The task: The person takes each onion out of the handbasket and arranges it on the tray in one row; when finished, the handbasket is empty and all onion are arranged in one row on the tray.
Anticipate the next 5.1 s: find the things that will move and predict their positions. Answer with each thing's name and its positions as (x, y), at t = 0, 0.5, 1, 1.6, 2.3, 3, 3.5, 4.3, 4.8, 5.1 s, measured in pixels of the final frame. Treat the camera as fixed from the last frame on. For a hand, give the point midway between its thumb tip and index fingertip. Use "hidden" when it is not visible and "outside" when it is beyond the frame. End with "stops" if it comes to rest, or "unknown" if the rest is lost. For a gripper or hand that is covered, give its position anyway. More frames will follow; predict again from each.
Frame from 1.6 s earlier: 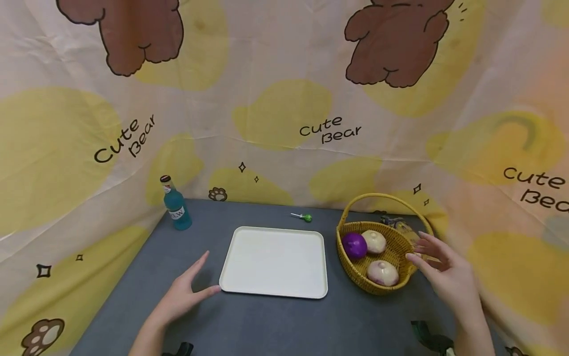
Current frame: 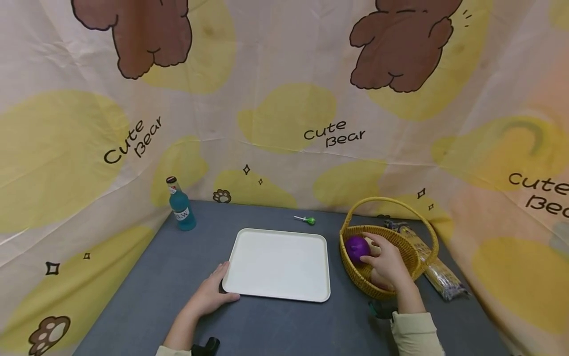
purple onion: (357, 249) (358, 249) (358, 249) (361, 241) (353, 233) (334, 232) (322, 233) (295, 233) (279, 237) (273, 238)
right hand: (359, 245) (354, 248) (352, 247) (357, 240) (350, 234) (330, 232) (317, 232) (290, 234) (275, 237) (269, 238)

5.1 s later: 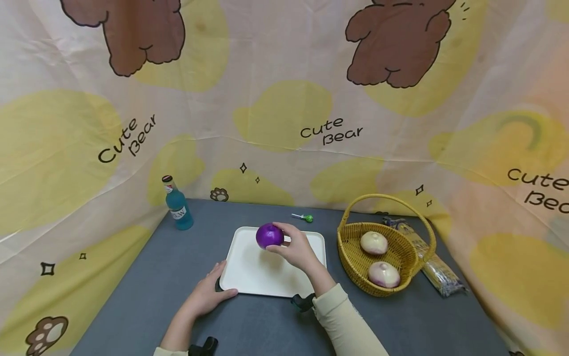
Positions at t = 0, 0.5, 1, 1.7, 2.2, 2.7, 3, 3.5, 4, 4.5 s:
purple onion: (269, 236) (261, 239) (251, 241) (243, 249) stops
right hand: (265, 236) (256, 238) (245, 240) (238, 249) (239, 246) (241, 246) (243, 244) (255, 237) (268, 232) (281, 231)

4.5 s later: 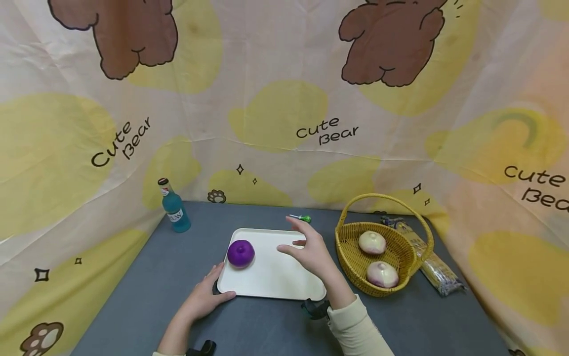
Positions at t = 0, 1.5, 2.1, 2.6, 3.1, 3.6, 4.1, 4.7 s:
white onion with purple patches: (382, 275) (382, 275) (382, 275) (382, 275) (376, 274) (376, 272) (370, 267) (366, 258)
right hand: (277, 233) (322, 234) (346, 238) (362, 245) (368, 253) (371, 268) (367, 262) (365, 251)

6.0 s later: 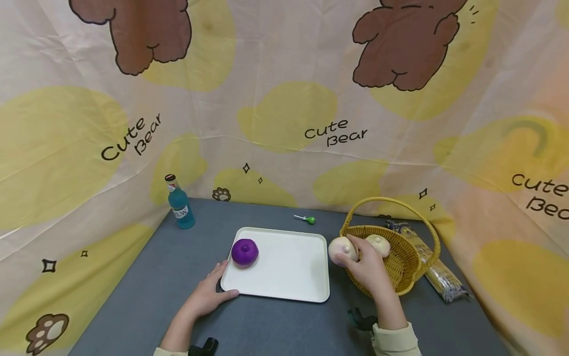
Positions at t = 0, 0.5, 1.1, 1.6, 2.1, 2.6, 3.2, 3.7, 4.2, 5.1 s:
white onion with purple patches: (342, 250) (329, 248) (318, 248) (305, 247) (297, 248) (289, 248) (279, 249) (275, 254) stops
right hand: (339, 246) (324, 244) (312, 244) (300, 243) (291, 244) (283, 243) (273, 245) (268, 249) (268, 249) (279, 238)

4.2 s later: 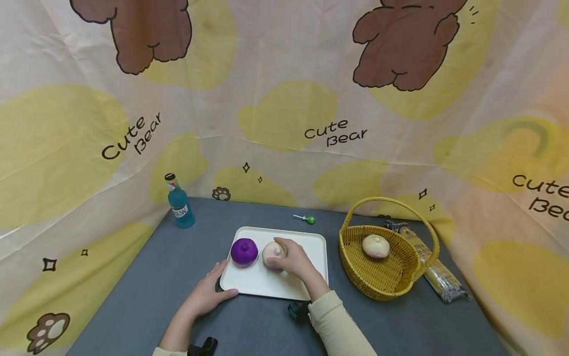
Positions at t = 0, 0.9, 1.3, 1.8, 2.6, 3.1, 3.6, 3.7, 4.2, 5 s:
right hand: (267, 249) (279, 238) (292, 231) (307, 230) (337, 228) (357, 230) (370, 232) (370, 234) (372, 242) (370, 242)

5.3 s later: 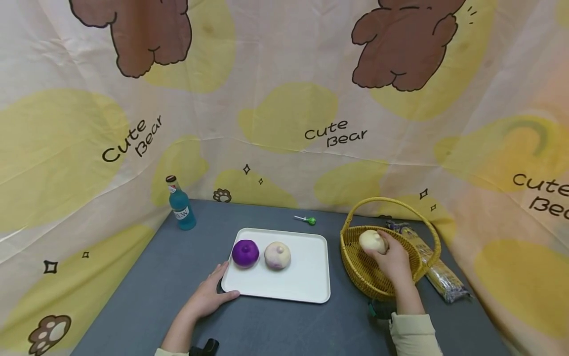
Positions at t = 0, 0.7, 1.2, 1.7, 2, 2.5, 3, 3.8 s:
cream white onion: (372, 242) (360, 242) (347, 241) (328, 244) (320, 246) (310, 255) stops
right hand: (369, 240) (359, 241) (345, 240) (325, 243) (316, 246) (306, 253) stops

